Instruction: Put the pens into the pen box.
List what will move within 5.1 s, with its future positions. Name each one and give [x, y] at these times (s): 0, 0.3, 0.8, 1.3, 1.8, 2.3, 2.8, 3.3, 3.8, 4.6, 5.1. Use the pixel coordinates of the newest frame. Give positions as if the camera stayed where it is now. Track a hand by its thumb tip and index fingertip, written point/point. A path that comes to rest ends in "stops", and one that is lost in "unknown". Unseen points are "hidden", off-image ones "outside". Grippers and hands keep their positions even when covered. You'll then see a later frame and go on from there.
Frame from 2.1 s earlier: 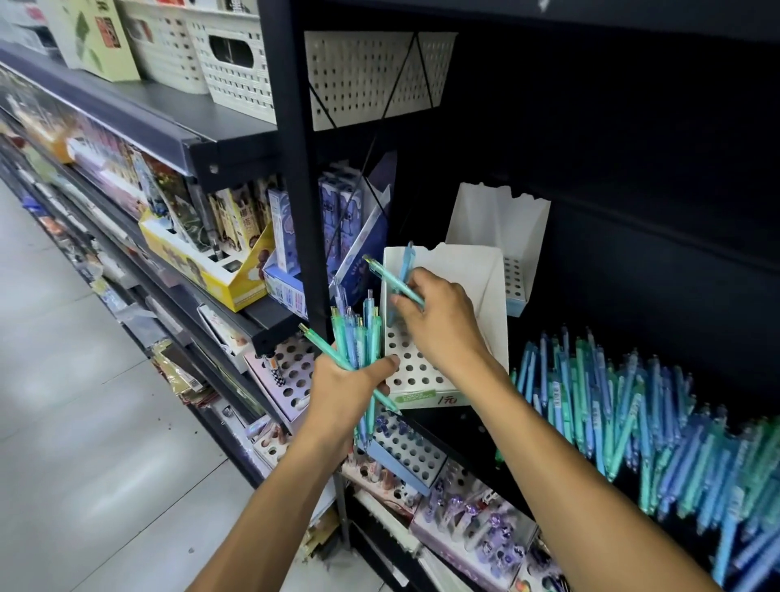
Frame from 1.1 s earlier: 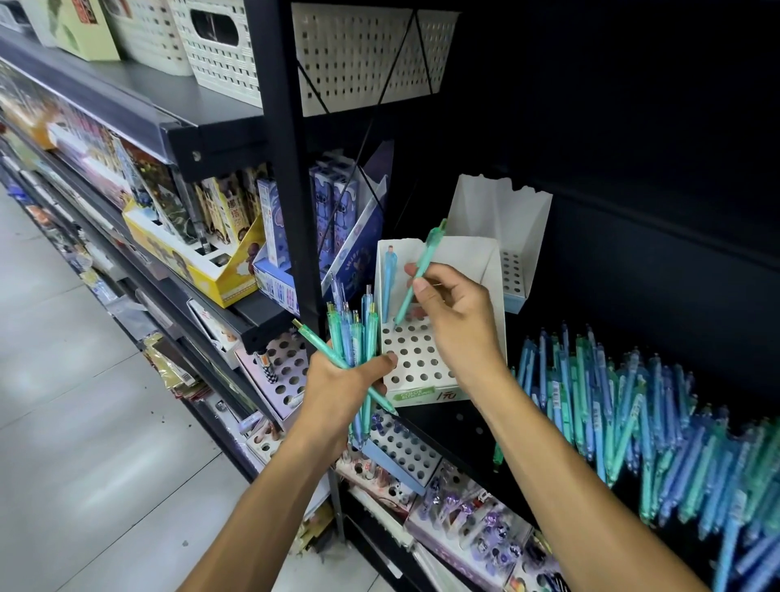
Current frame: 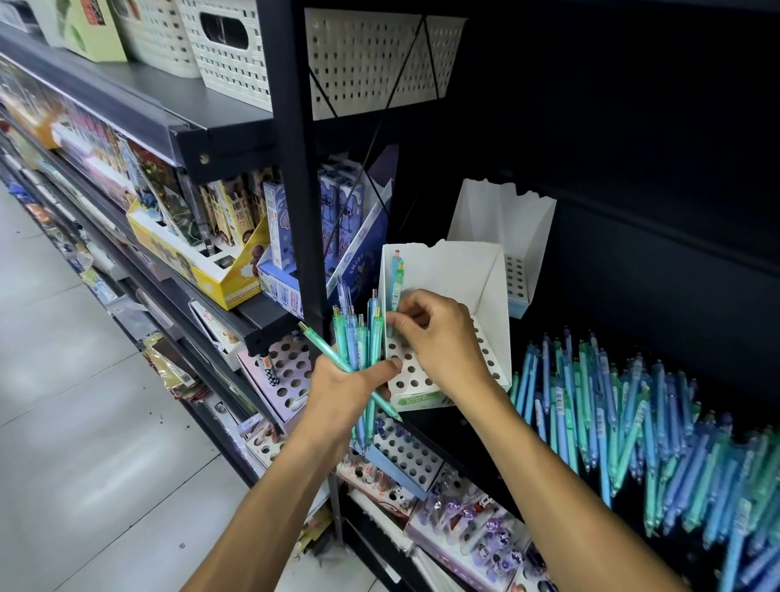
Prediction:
bunch of green and blue pens: [362, 363] [362, 361] [362, 362] [343, 371] [345, 379] [358, 382] [343, 383] [348, 386] [363, 392] [345, 397] [362, 413]
green pen: [350, 371] [352, 370] [342, 349] [481, 247] [403, 302] [396, 306] [396, 306] hidden hidden hidden hidden
green pen: hidden hidden hidden hidden hidden [368, 360] [447, 301] [397, 319] [400, 312] hidden hidden
light blue pen: hidden hidden hidden hidden hidden hidden [359, 354] [366, 355] [409, 333] stops
left hand: [400, 365]/[387, 359] [400, 364]/[387, 356] [380, 363]/[391, 372] [390, 377]/[363, 368] [393, 380]/[365, 374] [394, 387]/[386, 373] [386, 367]/[366, 380] [390, 365]/[375, 384] [410, 382]/[400, 396] [387, 371]/[376, 387] [421, 412]/[403, 415]
right hand: [387, 314]/[394, 322] [391, 318]/[394, 315] [328, 348]/[337, 336] [490, 233]/[491, 234] [402, 294]/[409, 292] [353, 344]/[378, 365] [455, 282]/[455, 292] [388, 310]/[405, 317] [403, 319]/[395, 332] [382, 332]/[406, 341] [390, 338]/[389, 333]

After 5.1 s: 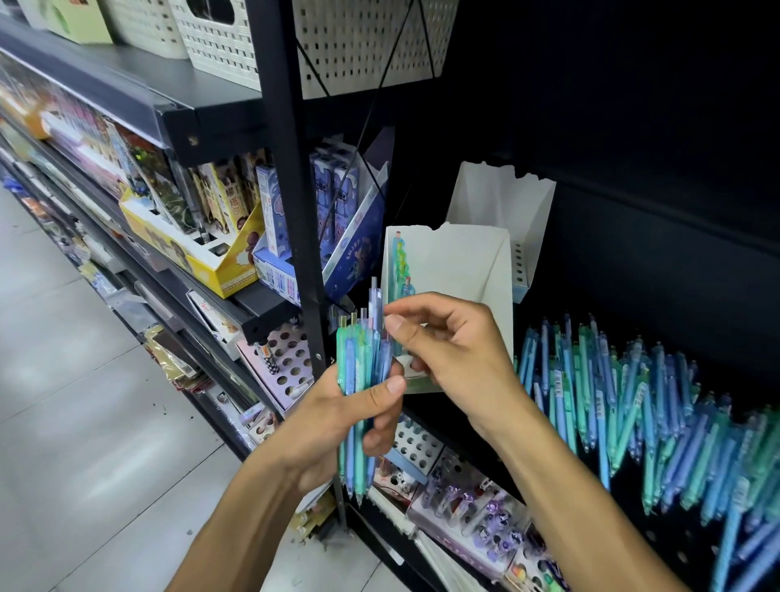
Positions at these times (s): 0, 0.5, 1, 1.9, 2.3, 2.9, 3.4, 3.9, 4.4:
white perforated pen box: [448, 305] [448, 305] [448, 305] [448, 305] [448, 305] [448, 305] [448, 305] [453, 311] [453, 321]
bunch of green and blue pens: [360, 397] [356, 406] [337, 403] [361, 405] [381, 411] [351, 392] [359, 391] [356, 380] [379, 391]
lavender blue pen: [375, 323] [477, 247] [415, 328] stops
lavender blue pen: hidden hidden hidden [388, 372] [454, 348] [434, 265] [417, 268] [427, 268] [427, 268]
left hand: [419, 395]/[400, 399] [412, 395]/[400, 400] [375, 362]/[364, 373] [418, 382]/[405, 389] [436, 400]/[436, 403] [390, 351]/[377, 377] [401, 357]/[397, 363] [393, 347]/[393, 344] [416, 385]/[414, 361]
right hand: [387, 322]/[385, 317] [512, 215]/[514, 209] [413, 311]/[417, 299] [407, 354]/[404, 360] [469, 304]/[458, 298] [446, 231]/[433, 217] [422, 235]/[414, 228] [487, 259]/[514, 232] [493, 316]/[499, 313]

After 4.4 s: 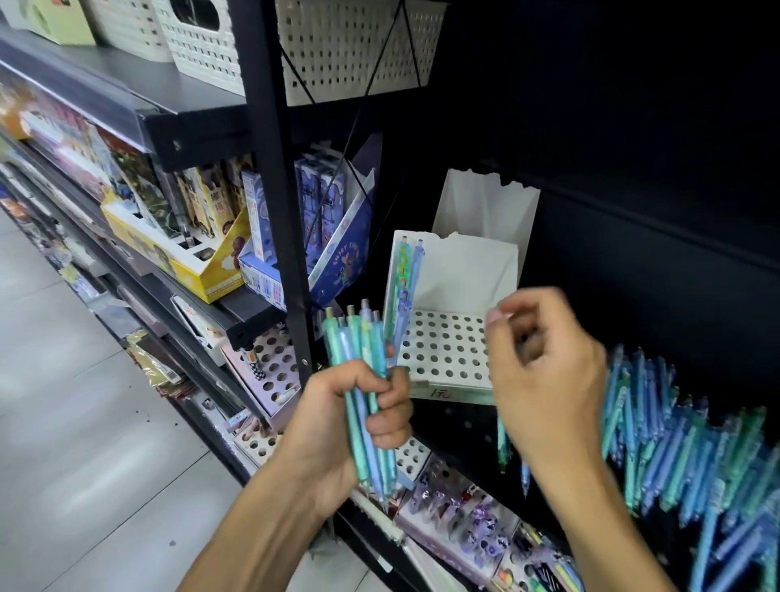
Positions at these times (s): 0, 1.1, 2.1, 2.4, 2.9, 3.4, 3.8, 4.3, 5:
bunch of green and blue pens: [363, 397] [349, 402] [356, 389] [359, 405] [328, 402] [334, 402] [348, 403] [349, 409] [314, 405]
light blue pen: hidden [435, 286] [400, 273] [400, 273] [400, 273] [400, 273] [400, 273] hidden hidden
green pen: hidden hidden [372, 331] [432, 306] [409, 288] [399, 296] [396, 293] [396, 293] hidden
lavender blue pen: hidden hidden hidden hidden hidden hidden [357, 356] [415, 318] [395, 309]
green pen: hidden hidden hidden hidden hidden hidden hidden [342, 407] [307, 407]
left hand: [400, 391]/[398, 367] [376, 363]/[385, 362] [386, 350]/[404, 351] [387, 368]/[405, 362] [357, 366]/[370, 361] [365, 368]/[379, 364] [397, 381]/[392, 394] [386, 371]/[411, 369] [341, 371]/[361, 365]
right hand: [476, 322]/[482, 319] [445, 261]/[442, 253] [384, 297]/[385, 319] [469, 264]/[466, 260] [419, 261]/[423, 262] [400, 282]/[406, 284] [364, 338]/[366, 346] [429, 283]/[420, 286] [407, 286]/[398, 282]

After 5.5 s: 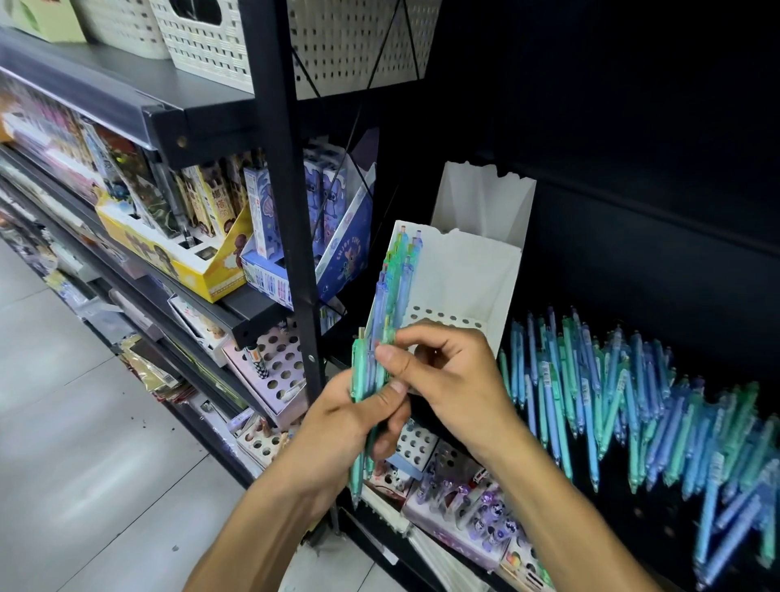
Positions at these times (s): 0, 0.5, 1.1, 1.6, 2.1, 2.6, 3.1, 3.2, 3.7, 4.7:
bunch of green and blue pens: [363, 403] [319, 387] [330, 388] hidden hidden hidden hidden hidden hidden hidden
green pen: [383, 360] [434, 304] [399, 308] [399, 308] [399, 308] [399, 308] hidden hidden hidden hidden
green pen: [358, 409] [318, 387] [330, 388] [398, 349] [410, 328] [459, 295] [407, 322] [408, 318] [397, 318] [397, 318]
lavender blue pen: hidden hidden hidden [376, 366] [373, 367] [323, 390] [309, 390] [309, 392] [321, 386] [443, 258]
left hand: [406, 382]/[406, 409] [343, 348]/[366, 337] [360, 348]/[382, 356] [419, 384]/[420, 377] [400, 366]/[426, 371] [324, 335]/[362, 319] [291, 325]/[346, 300] [290, 324]/[345, 300] [307, 325]/[349, 297] [417, 358]/[377, 293]
right hand: [377, 354]/[375, 353] [446, 287]/[443, 281] [403, 295]/[412, 302] [426, 310]/[408, 303] [488, 242]/[470, 248] [477, 261]/[459, 266] [410, 301]/[412, 313] [404, 300]/[416, 320] [397, 304]/[416, 331] [439, 265]/[443, 253]

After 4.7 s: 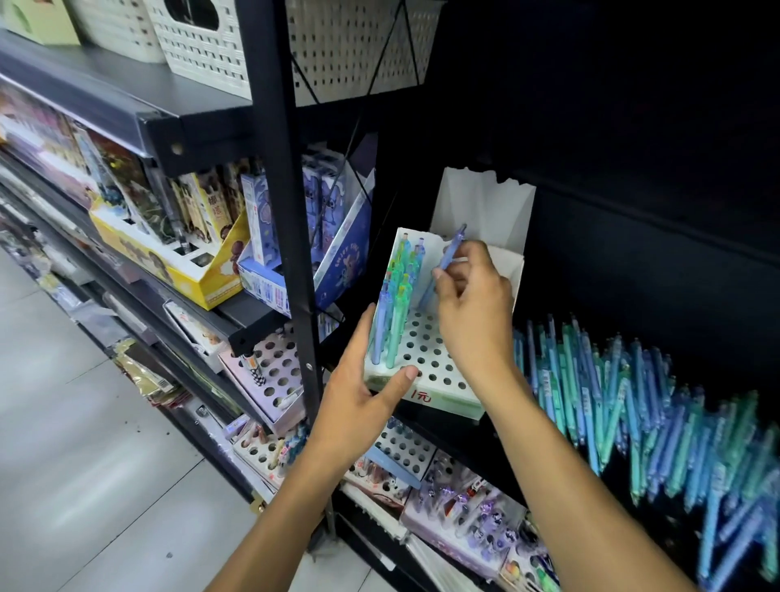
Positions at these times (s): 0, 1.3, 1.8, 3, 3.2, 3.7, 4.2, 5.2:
lavender blue pen: [442, 266] [435, 282] stops
bunch of mostly blue pens: [719, 494] [719, 494] [707, 502] [736, 500] [748, 504] [774, 505] [723, 465] [647, 458]
left hand: [416, 367]/[376, 300] [768, 559]/[757, 483] [732, 534]/[724, 500] outside/[766, 518] outside/[766, 518] outside outside [764, 450]/[760, 461]
right hand: [438, 272]/[442, 260] outside outside outside outside outside outside [779, 472]/outside

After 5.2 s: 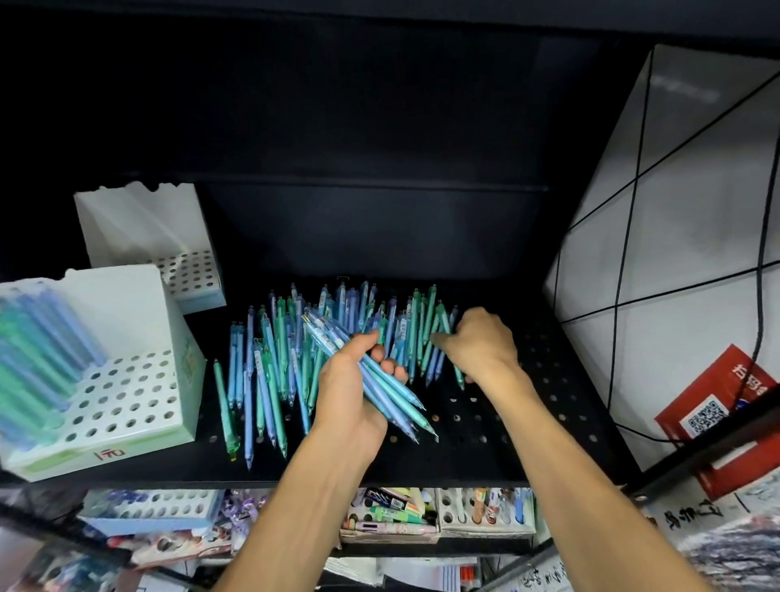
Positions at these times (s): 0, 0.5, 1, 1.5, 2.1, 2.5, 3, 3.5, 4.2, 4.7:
bunch of mostly blue pens: [369, 376] [370, 376] [357, 365] [156, 395] outside outside outside outside outside outside
small bunch of blue and green pens: [444, 344] [476, 355] [369, 319] hidden hidden hidden hidden hidden hidden hidden
green pen: hidden hidden [376, 316] [221, 297] [44, 313] [44, 339] outside outside hidden hidden
lavender blue pen: hidden hidden hidden [200, 353] outside outside outside [16, 318] [24, 356] outside
lavender blue pen: hidden hidden hidden hidden hidden hidden hidden outside outside [6, 478]
left hand: [386, 335]/[380, 345] [400, 340]/[389, 336] [376, 316]/[383, 326] [171, 337]/[189, 335] outside outside outside outside outside [38, 456]/[33, 452]
right hand: [439, 337]/[456, 344] [459, 338]/[470, 344] [365, 326]/[362, 338] [221, 301]/[197, 319] [36, 293]/[42, 297] [36, 333]/[62, 342] outside [12, 284]/[48, 284] [13, 333]/[56, 331] outside

